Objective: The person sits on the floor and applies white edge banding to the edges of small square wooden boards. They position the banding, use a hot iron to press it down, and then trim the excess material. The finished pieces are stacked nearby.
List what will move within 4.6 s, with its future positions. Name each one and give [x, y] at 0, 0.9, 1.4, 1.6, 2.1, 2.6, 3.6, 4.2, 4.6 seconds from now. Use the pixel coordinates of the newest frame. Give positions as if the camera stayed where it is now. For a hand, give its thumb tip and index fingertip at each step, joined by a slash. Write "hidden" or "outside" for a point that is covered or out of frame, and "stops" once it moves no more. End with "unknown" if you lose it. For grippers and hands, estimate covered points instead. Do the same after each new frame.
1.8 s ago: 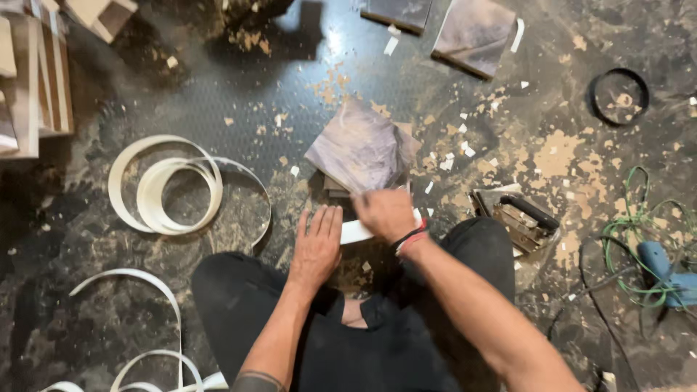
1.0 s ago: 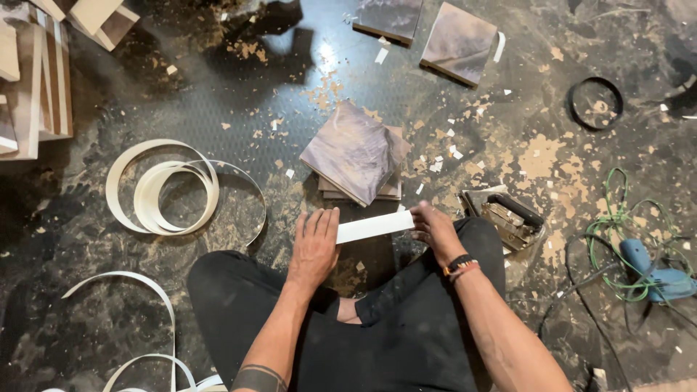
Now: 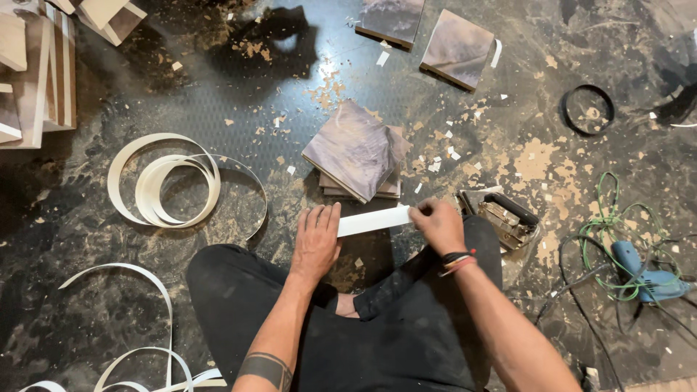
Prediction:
square marble-patterned board: [370, 223] [370, 221] [367, 215] [362, 221] [366, 218] [356, 241] [360, 239] [347, 99] [325, 44]
left hand: [339, 239]/[336, 203] [340, 238]/[341, 202] [347, 217]/[322, 186] [331, 210]/[309, 192] [325, 205]/[314, 190] [327, 249]/[331, 245] [293, 242]/[324, 238] [314, 241]/[311, 234] [276, 248]/[275, 238]
right hand: [411, 211]/[417, 215] [406, 211]/[405, 209] [409, 203]/[403, 199] [396, 205]/[398, 207] [413, 208]/[401, 205] [395, 247]/[396, 230] [399, 248]/[394, 232] [361, 203]/[366, 183] [367, 225]/[363, 182]

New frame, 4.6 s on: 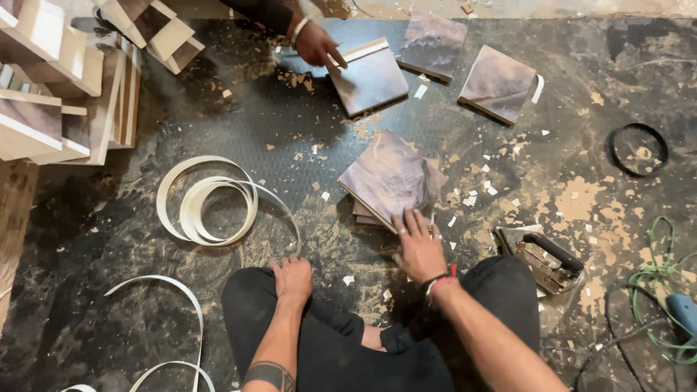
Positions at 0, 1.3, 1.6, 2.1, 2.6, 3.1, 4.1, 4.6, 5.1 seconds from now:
square marble-patterned board: [386, 181] [397, 251] [397, 265] [408, 264] [404, 257] [407, 255] [417, 249] [417, 255] [414, 258]
clothes iron with black handle: [541, 260] [541, 260] [541, 260] [541, 260] [541, 260] [541, 260] [533, 257] [549, 248] [476, 235]
left hand: [304, 270]/[303, 260] [308, 247]/[303, 247] [334, 242]/[331, 228] [398, 266]/[399, 242] [378, 265]/[373, 238] [361, 261]/[360, 243] [399, 257]/[400, 247] stops
right hand: [397, 255]/[395, 211] [431, 255]/[429, 239] [433, 264]/[428, 246] [417, 265]/[418, 237] [425, 257]/[426, 236] [431, 255]/[431, 233] [520, 234]/[534, 222] [548, 229]/[555, 221] [479, 207]/[484, 194]

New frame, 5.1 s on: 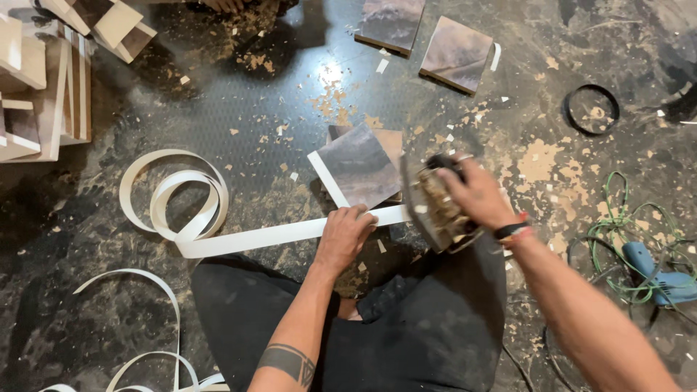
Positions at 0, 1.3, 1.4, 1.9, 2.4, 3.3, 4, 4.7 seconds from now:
square marble-patterned board: [372, 220] [356, 223] [359, 223] [340, 225] [337, 225] [347, 223] hidden hidden
clothes iron with black handle: [440, 200] [406, 218] [414, 218] [360, 223] [360, 224] [367, 222] [352, 222] [351, 222]
left hand: [373, 228]/[373, 221] [327, 236]/[323, 227] [328, 236]/[323, 227] [320, 235]/[315, 225] [311, 237]/[308, 230] [335, 233]/[333, 226] [334, 218]/[326, 213] [335, 214]/[328, 215]
right hand: [442, 173]/[447, 161] [401, 191]/[414, 176] [409, 186]/[426, 167] [357, 195]/[371, 181] [356, 198]/[373, 183] [365, 198]/[381, 184] [356, 195]/[373, 183] [360, 196]/[376, 184]

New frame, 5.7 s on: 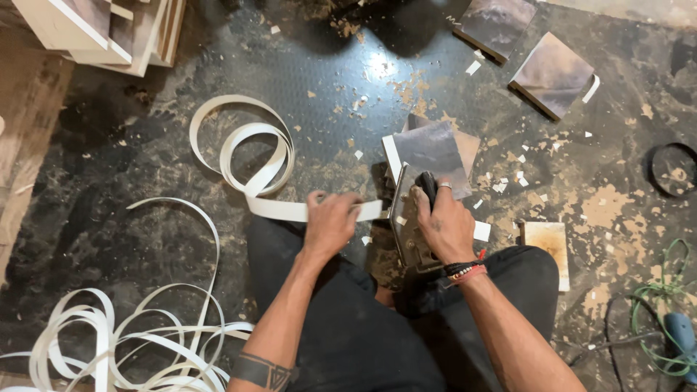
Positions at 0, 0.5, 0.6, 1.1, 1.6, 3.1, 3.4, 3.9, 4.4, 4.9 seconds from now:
square marble-patterned board: hidden hidden hidden [399, 215] [414, 218] [426, 228] [430, 228] [422, 224] stops
clothes iron with black handle: [418, 216] [418, 218] [419, 217] [436, 222] [477, 232] [558, 256] stops
left hand: [358, 208]/[360, 203] [349, 219]/[354, 195] [356, 220]/[360, 196] [384, 224]/[387, 206] [382, 221]/[385, 215] [376, 228]/[378, 220] [375, 228]/[379, 221] [380, 224]/[380, 218] [410, 231]/[432, 197] [396, 223]/[390, 186]
right hand: [420, 193]/[438, 184] [414, 192]/[430, 198] [415, 192]/[430, 192] [430, 199]/[448, 193] [474, 208]/[493, 202] [485, 204]/[488, 194] [380, 194]/[379, 190] [458, 196]/[447, 196] [422, 239]/[442, 199] [422, 239]/[435, 204]

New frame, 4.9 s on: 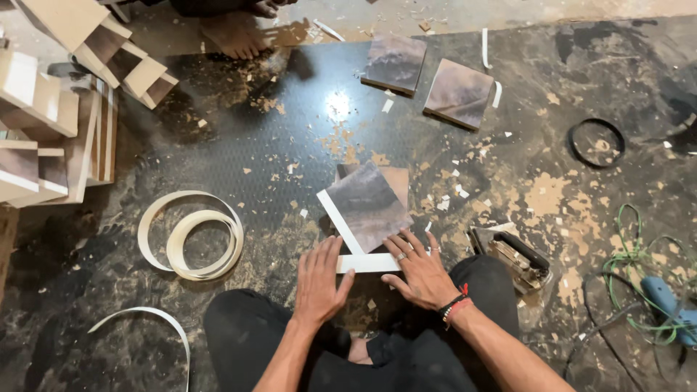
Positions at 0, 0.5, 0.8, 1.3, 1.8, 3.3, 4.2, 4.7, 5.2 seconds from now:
square marble-patterned board: [376, 264] [387, 274] [381, 274] [386, 268] [386, 264] [389, 262] [382, 270] [370, 296] [304, 139]
left hand: [354, 269]/[338, 236] [351, 252]/[348, 248] [347, 250]/[344, 252] [352, 245]/[345, 243] [353, 238]/[348, 240] [356, 238]/[351, 243] [350, 247]/[346, 249] [343, 294]/[352, 306] [352, 224]/[352, 213]
right hand: [384, 277]/[387, 240] [350, 246]/[356, 244] [381, 230]/[388, 230] [439, 215]/[417, 226] [423, 250]/[418, 251] [423, 255]/[421, 255] [393, 231]/[406, 214] [409, 293]/[405, 281] [410, 230]/[397, 224]

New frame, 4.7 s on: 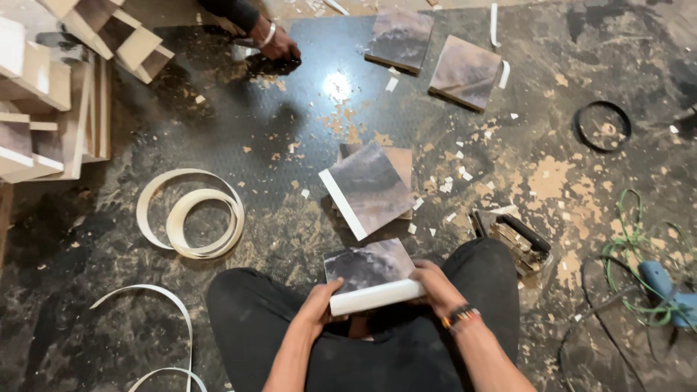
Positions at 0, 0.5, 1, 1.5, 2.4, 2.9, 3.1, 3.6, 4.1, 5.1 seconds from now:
square marble-patterned board: [370, 277] [306, 117] [287, 83] [287, 83] hidden hidden hidden hidden hidden hidden
square board with one white edge: [367, 189] [367, 189] [370, 188] [368, 194] [365, 241] [372, 242] [373, 241] [362, 240] [368, 234] [374, 236]
coil of white edge banding: [192, 213] [192, 213] [192, 213] [191, 215] [201, 217] stops
left hand: [343, 274]/[352, 286] [354, 205]/[354, 194] [245, 241]/[239, 228] [238, 215]/[244, 199] [336, 232]/[330, 223] [375, 256]/[376, 232] [367, 245]/[371, 222] [338, 257]/[336, 229] [337, 253]/[336, 240] [361, 250]/[367, 240]
right hand: [410, 274]/[405, 262] [413, 212]/[399, 205] [354, 244]/[368, 219] [378, 249]/[379, 229] [405, 245]/[398, 236] [397, 244]/[393, 227] [380, 252]/[383, 223] [398, 242]/[398, 221] [404, 239]/[403, 214] [402, 241]/[404, 233]

